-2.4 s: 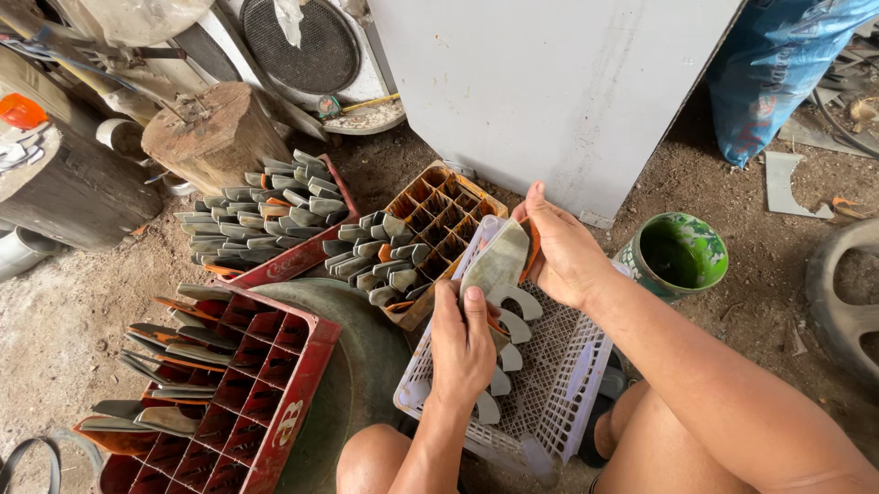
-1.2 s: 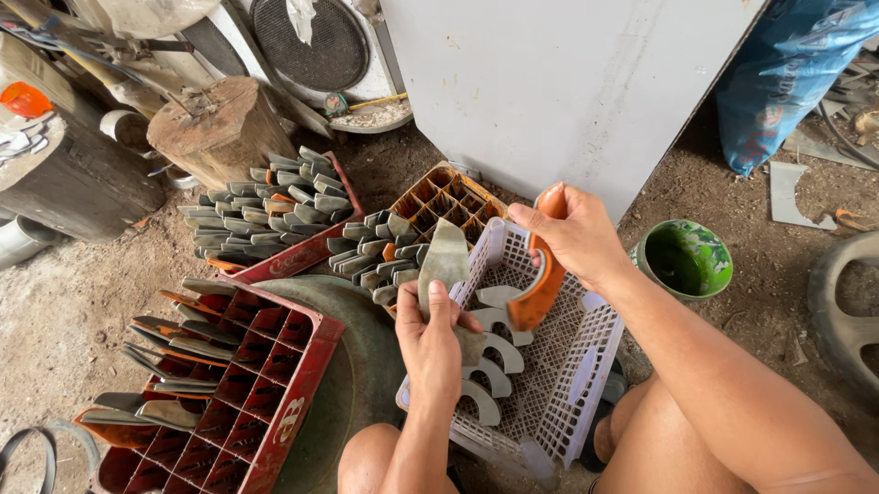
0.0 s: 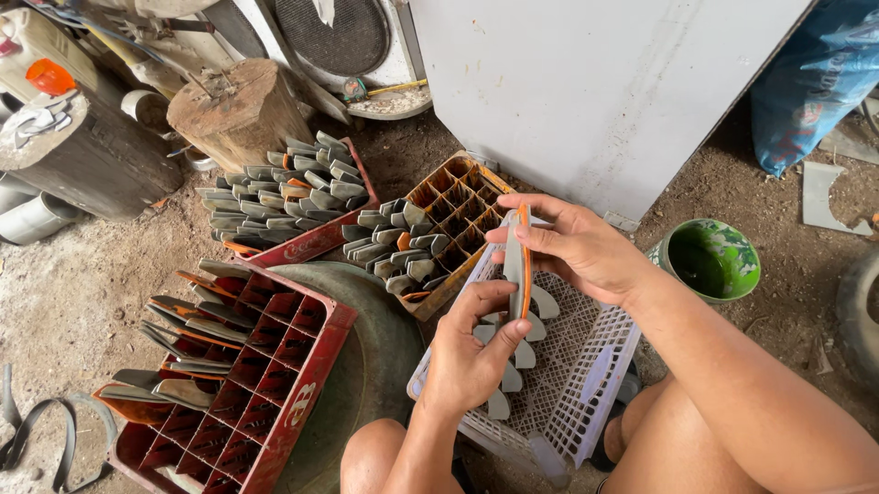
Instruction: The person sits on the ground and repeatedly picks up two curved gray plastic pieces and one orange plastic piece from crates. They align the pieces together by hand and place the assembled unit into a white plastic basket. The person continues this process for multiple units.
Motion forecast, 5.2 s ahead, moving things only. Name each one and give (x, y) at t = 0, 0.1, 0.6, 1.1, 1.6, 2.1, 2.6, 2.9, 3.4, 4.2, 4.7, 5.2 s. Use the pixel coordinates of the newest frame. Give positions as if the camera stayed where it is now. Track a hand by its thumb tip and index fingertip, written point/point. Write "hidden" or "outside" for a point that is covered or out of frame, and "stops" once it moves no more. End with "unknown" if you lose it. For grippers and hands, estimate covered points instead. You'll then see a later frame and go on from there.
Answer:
gray and orange curved plastic piece stack: (519, 263) (518, 262) (494, 279) (506, 318) (530, 314) (526, 301) (515, 310) (521, 320) (522, 311) (514, 313) (529, 318) (524, 317)
left hand: (528, 322)/(512, 289) (523, 316)/(512, 286) (460, 296)/(469, 283) (494, 299)/(512, 300) (534, 328)/(546, 319) (530, 324)/(524, 307) (514, 310)/(536, 310) (533, 321)/(544, 320) (529, 318)/(536, 317) (516, 312)/(534, 324) (540, 336)/(545, 322) (538, 331)/(548, 332)
right hand: (524, 228)/(504, 206) (519, 224)/(503, 209) (515, 278)/(496, 193) (514, 323)/(490, 210) (527, 306)/(504, 210) (524, 278)/(498, 236) (513, 316)/(487, 222) (524, 308)/(502, 234) (527, 317)/(501, 228) (500, 288)/(488, 224) (509, 304)/(483, 235) (511, 307)/(483, 241)

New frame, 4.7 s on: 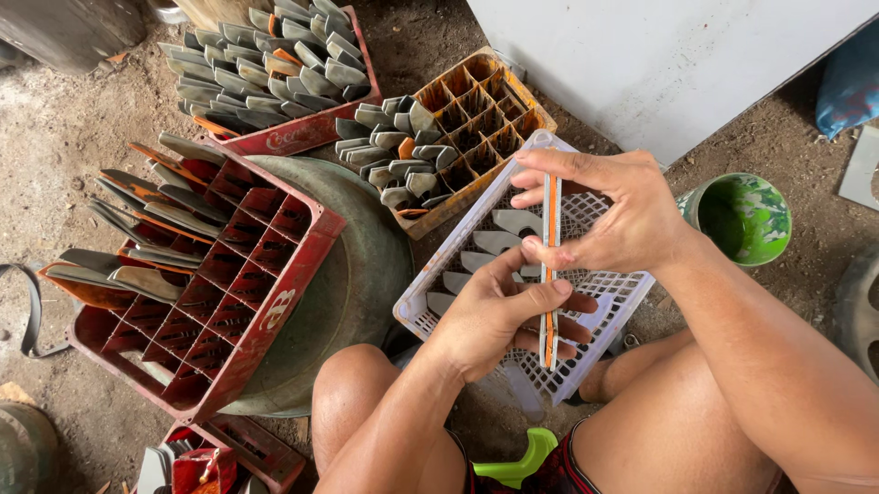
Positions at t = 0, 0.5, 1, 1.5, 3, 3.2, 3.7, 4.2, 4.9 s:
gray and orange curved plastic piece stack: (551, 261) (545, 259) (533, 243) (540, 225) (509, 241) (503, 238) (521, 256) (495, 218) (496, 223)
left hand: (558, 282)/(563, 267) (556, 276)/(564, 278) (543, 263)/(550, 271) (547, 276)/(549, 269) (481, 223)/(522, 271) (476, 225)/(523, 251) (505, 240)/(527, 277) (457, 215)/(499, 241) (444, 209)/(493, 232)
right hand: (530, 242)/(519, 154) (533, 245)/(517, 161) (524, 203)/(515, 142) (529, 205)/(525, 138) (552, 86)/(531, 145) (544, 85)/(521, 141) (563, 87)/(528, 163) (534, 93)/(486, 158) (511, 103)/(497, 153)

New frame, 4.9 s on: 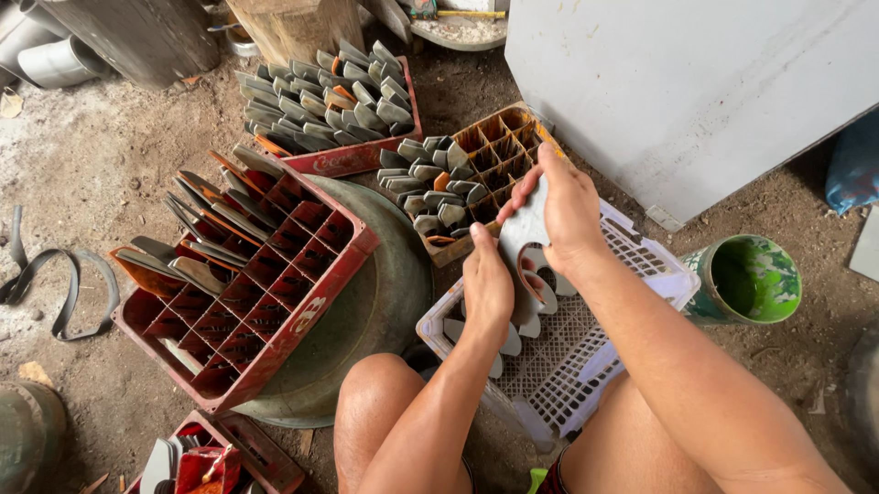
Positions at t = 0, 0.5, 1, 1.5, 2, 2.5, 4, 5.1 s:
gray and orange curved plastic piece stack: (522, 247) (531, 271) (535, 266) (511, 241) (517, 245) (538, 241) (542, 240) (534, 270)
left hand: (475, 231)/(516, 256) (530, 251)/(537, 293) (526, 249)/(541, 294) (467, 226)/(521, 246) (465, 224)/(518, 265) (515, 239)/(531, 281) (527, 347)/(487, 324) (479, 350)/(445, 352)
right hand: (547, 143)/(530, 185) (563, 133)/(548, 206) (573, 123)/(548, 201) (552, 126)/(518, 189) (548, 131)/(527, 191) (596, 119)/(554, 181) (550, 254)/(556, 235) (579, 301)/(596, 302)

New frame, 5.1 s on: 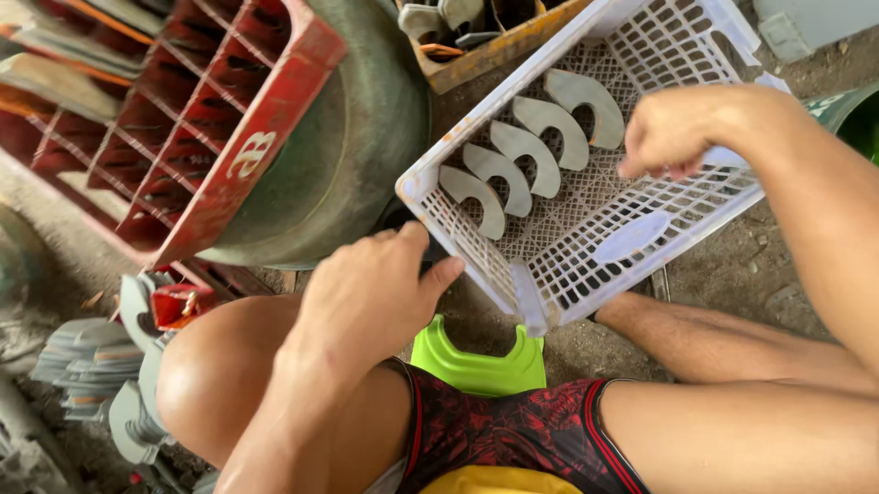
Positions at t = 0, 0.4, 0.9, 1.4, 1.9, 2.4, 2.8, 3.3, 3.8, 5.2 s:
gray curved plastic piece stack: hidden hidden hidden hidden hidden (28, 29) (84, 14) outside outside (398, 234)
lime green plastic stool: (479, 365) (488, 374) (499, 382) (485, 383) (507, 345) stops
left hand: (459, 260)/(415, 254) (504, 352)/(496, 344) (484, 350)/(480, 347) (454, 333)/(451, 329) (246, 257)/(231, 225) (271, 236)/(255, 213) (257, 229)/(243, 202) (248, 228)/(237, 201) (231, 211)/(217, 191) (413, 296)/(423, 280)
right hand: (622, 176)/(646, 178) (530, 371)/(529, 364) (478, 351)/(485, 326) (478, 376)/(480, 346) (317, 247)/(317, 236) (54, 48)/outside (59, 4)/outside outside outside (403, 231)/(399, 185)

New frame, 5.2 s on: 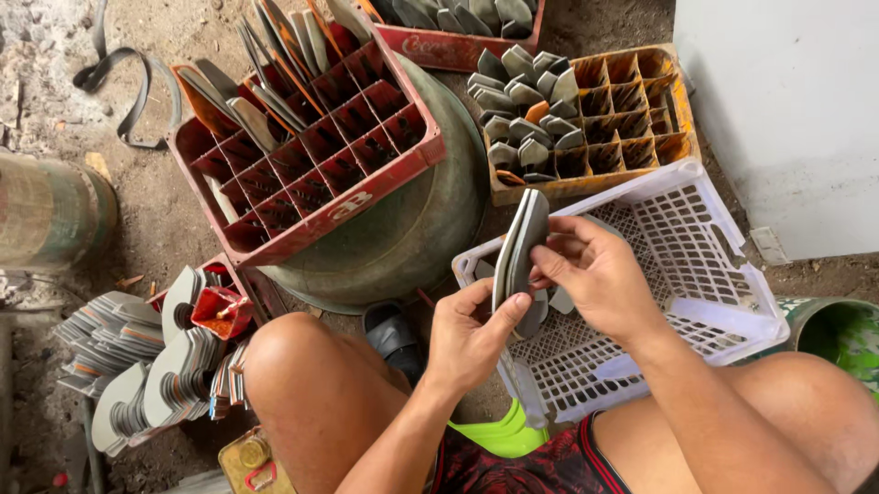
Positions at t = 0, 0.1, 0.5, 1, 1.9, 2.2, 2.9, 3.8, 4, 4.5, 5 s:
gray curved plastic piece stack: (521, 258) (523, 257) (540, 277) (540, 283) (537, 285) (536, 291) (583, 277) (593, 283) (535, 282) (534, 285) (539, 295)
left hand: (523, 301)/(525, 296) (529, 299)/(530, 292) (549, 336)/(532, 307) (548, 338)/(533, 311) (524, 302)/(534, 297) (547, 321)/(543, 301) (445, 278)/(486, 274) (503, 301)/(513, 290) (517, 294)/(526, 279) (533, 299)/(535, 263) (549, 311)/(557, 295)
right hand: (536, 252)/(531, 227) (544, 246)/(538, 221) (567, 269)/(564, 219) (569, 267)/(562, 221) (544, 286)/(557, 183) (552, 297)/(557, 194) (593, 239)/(579, 210) (602, 229)/(557, 210) (553, 263)/(542, 224) (538, 287)/(525, 244) (536, 276)/(529, 252)

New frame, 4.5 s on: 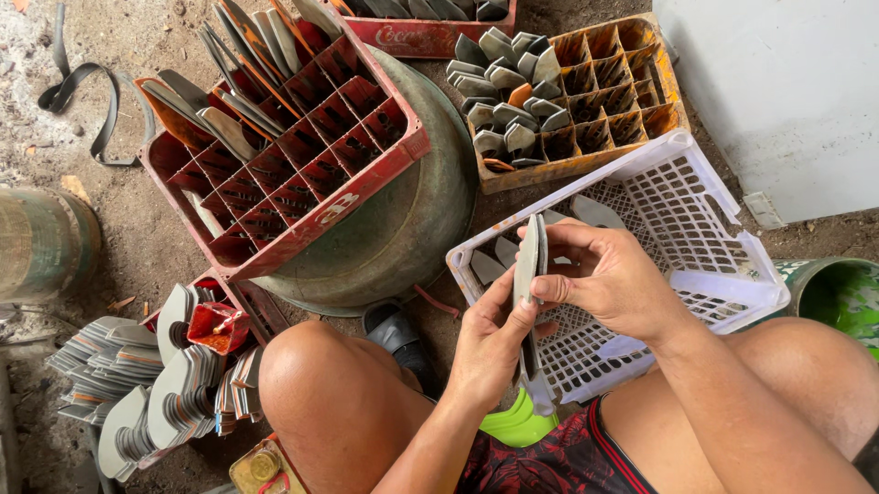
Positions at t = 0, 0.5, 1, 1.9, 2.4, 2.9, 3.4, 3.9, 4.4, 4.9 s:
gray curved plastic piece stack: (532, 281) (538, 290) (544, 302) (549, 320) (540, 312) (526, 314) (523, 293) (579, 285) (562, 288) (554, 273)
left hand: (532, 296)/(531, 257) (550, 306)/(556, 288) (549, 317)/(560, 310) (553, 339)/(561, 312) (551, 341)/(555, 322) (479, 311)/(545, 354) (463, 314)/(530, 347) (575, 336)/(557, 338) (577, 332)/(562, 317) (567, 330)/(544, 294)
right hand: (536, 286)/(520, 239) (533, 273)/(525, 247) (533, 308)/(515, 221) (531, 303)/(513, 222) (523, 275)/(518, 255) (563, 268)/(525, 242) (590, 197)/(527, 226) (606, 184)/(581, 247) (568, 192)/(553, 243) (579, 186)/(531, 237)

